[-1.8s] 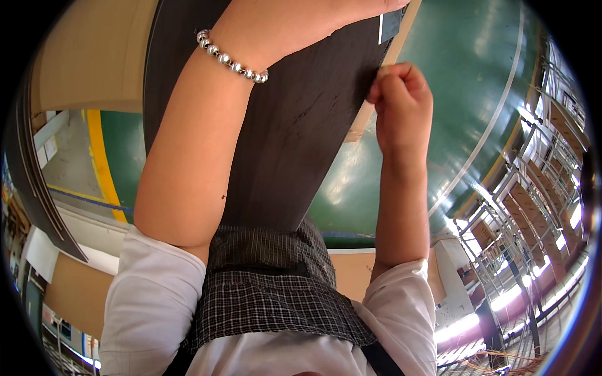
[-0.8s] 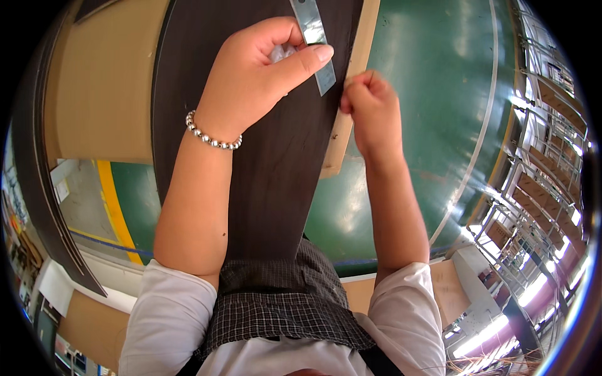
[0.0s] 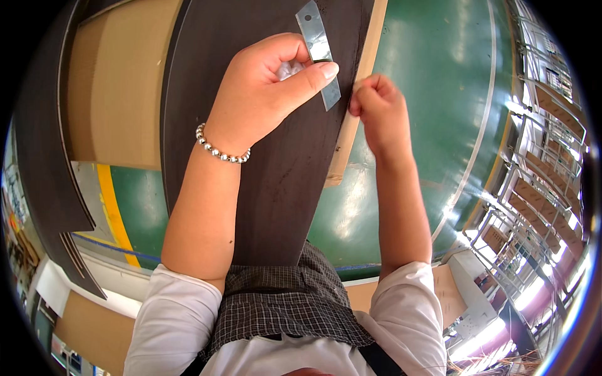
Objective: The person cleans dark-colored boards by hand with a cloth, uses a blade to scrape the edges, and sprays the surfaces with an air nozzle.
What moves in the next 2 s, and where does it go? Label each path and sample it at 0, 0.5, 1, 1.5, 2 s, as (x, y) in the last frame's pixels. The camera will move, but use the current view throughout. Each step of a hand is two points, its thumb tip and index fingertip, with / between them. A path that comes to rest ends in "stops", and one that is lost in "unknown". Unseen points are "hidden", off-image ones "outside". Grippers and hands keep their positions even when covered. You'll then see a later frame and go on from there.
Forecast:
metal utility blade: (319, 55) (312, 52) (303, 47) hidden hidden
small white cloth: (289, 70) (283, 69) (271, 78) (272, 117) hidden
left hand: (329, 72)/(317, 76) (321, 70)/(307, 74) (289, 24)/(285, 39) (308, 65)/(304, 74) (309, 84)/(305, 91)
right hand: (359, 91)/(360, 91) (366, 76)/(365, 78) outside (280, 284)/(279, 268) (307, 219)/(311, 217)

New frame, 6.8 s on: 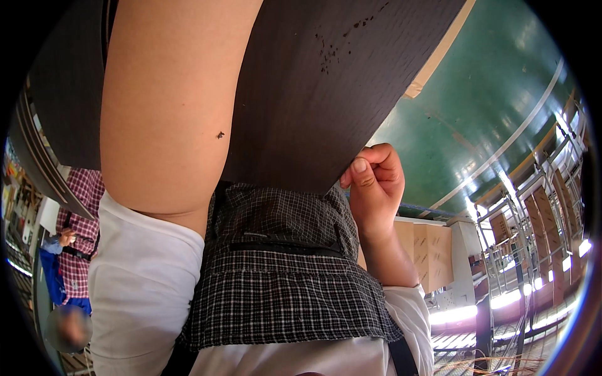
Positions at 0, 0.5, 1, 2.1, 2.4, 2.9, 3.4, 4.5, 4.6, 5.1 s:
metal utility blade: hidden hidden hidden (132, 161) (171, 198) (407, 272) (504, 244) hidden hidden hidden
small white cloth: hidden hidden hidden (167, 189) (188, 216) hidden hidden hidden hidden hidden
right hand: (357, 161)/(359, 160) (313, 199)/(325, 202) (335, 205)/(344, 204) (229, 164)/(218, 132) (253, 234)/(244, 225) (405, 285)/(412, 274) (493, 248)/(498, 244) unknown

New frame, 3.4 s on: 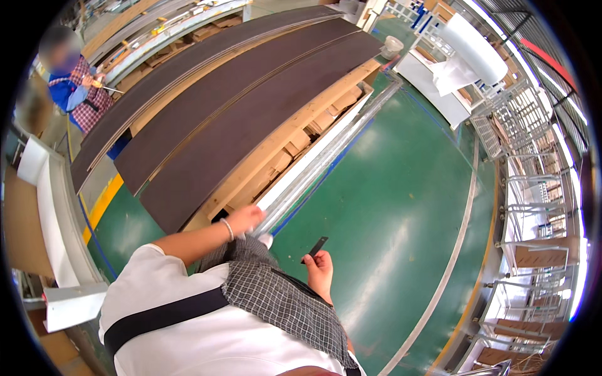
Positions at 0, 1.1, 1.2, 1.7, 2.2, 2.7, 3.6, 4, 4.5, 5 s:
metal utility blade: (315, 250) (373, 123) (381, 118) (372, 91) (351, 82) (336, 80) (345, 86) (354, 80) (308, 63) (304, 71)
small white cloth: hidden (248, 104) (255, 109) hidden hidden hidden hidden hidden (321, 121) (319, 121)
long dark brown board: (246, 127) (246, 127) (246, 127) (246, 127) (297, 85) (308, 81) (315, 91) (307, 91) (298, 104) (290, 103)
left hand: (262, 213)/(259, 217) (248, 104)/(247, 98) (251, 105)/(248, 101) (271, 112)/(270, 114) (295, 77)/(285, 74) (292, 78)/(277, 74) (295, 85)/(285, 80) (302, 112)/(299, 118) (307, 114)/(310, 119) (305, 111)/(307, 116)
right hand: (305, 255)/(310, 253) (373, 128)/(372, 130) (381, 123)/(380, 124) (372, 91)/(371, 92) (350, 80)/(349, 81) (334, 79)/(333, 80) (343, 85)/(342, 86) (351, 79)/(351, 79) (311, 63)/(311, 64) (307, 71)/(307, 70)

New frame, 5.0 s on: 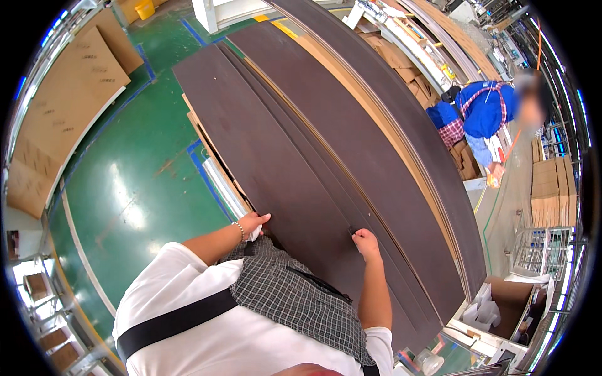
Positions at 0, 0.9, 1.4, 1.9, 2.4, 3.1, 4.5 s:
metal utility blade: (353, 232) (317, 186) (340, 186) stops
small white cloth: (255, 232) (199, 193) (201, 196) (199, 193) hidden hidden hidden
long dark brown board: (296, 202) (251, 183) (247, 185) (240, 190) (212, 205) (191, 246) (255, 229)
left hand: (270, 215)/(270, 220) (212, 174)/(209, 186) (218, 180)/(213, 190) (216, 183)/(212, 195) (190, 188)/(198, 184) (159, 229)/(165, 219) (193, 151)/(201, 136)
right hand: (354, 236)/(355, 237) (314, 184)/(316, 184) (282, 184)/(292, 183) (261, 188)/(273, 200) (205, 228)/(220, 237) (189, 321)/(200, 324) (287, 318)/(295, 298)

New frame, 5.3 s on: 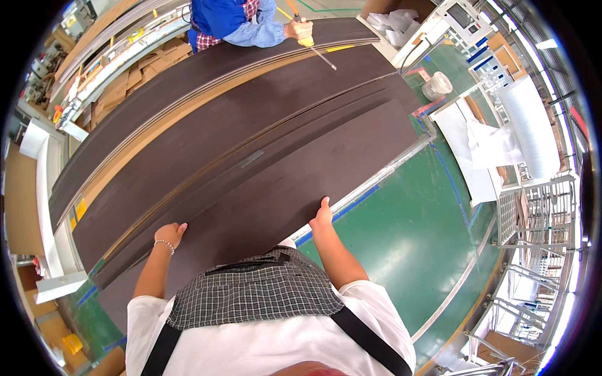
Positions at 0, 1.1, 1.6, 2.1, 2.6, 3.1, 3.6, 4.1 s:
metal utility blade: (250, 159) (250, 159) (250, 159) (250, 159) (250, 159) (250, 159) (243, 209) (249, 206)
long dark brown board: (263, 207) (263, 205) (285, 183) (288, 186) (271, 193) stops
left hand: (184, 224)/(177, 232) (198, 232)/(188, 211) (239, 227)/(227, 213) (257, 250)/(238, 237) (261, 258)/(240, 243) (263, 261)/(244, 242) (252, 219)/(239, 218) (255, 213)/(247, 215)
right hand: (327, 196)/(317, 196) (346, 166)/(344, 170) (309, 98)/(304, 101) (311, 110)/(306, 114) (315, 127)/(310, 131) (318, 148)/(314, 152) (277, 199)/(275, 194) (288, 198)/(286, 194)

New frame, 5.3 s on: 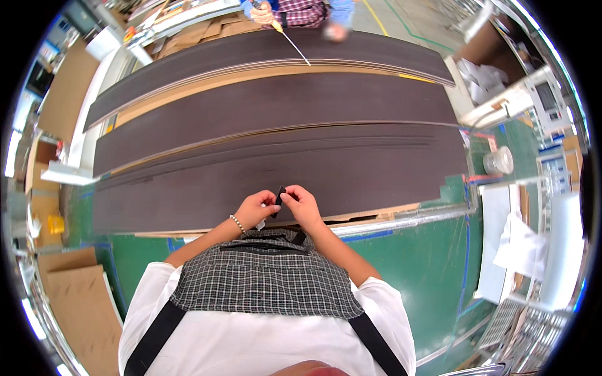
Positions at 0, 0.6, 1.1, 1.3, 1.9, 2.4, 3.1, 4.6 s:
metal utility blade: (278, 201) (316, 257) (341, 282) (361, 297) (382, 303) (383, 271) (400, 245) (355, 309)
small white cloth: (261, 224) (243, 208) (287, 206) (283, 203) (394, 211) (416, 199) (441, 183) (278, 178)
left hand: (277, 208)/(274, 204) (246, 207)/(252, 195) (285, 201)/(290, 195) (280, 202)/(287, 198) (382, 226)/(396, 215) (443, 206)/(446, 200) (429, 199)/(439, 190) (275, 192)/(280, 179)
right hand: (283, 194)/(283, 194) (323, 253)/(327, 249) (355, 291)/(358, 287) (378, 306)/(381, 303) (392, 301)/(392, 298) (391, 268)/(391, 265) (408, 243)/(409, 240) (368, 312)/(368, 311)

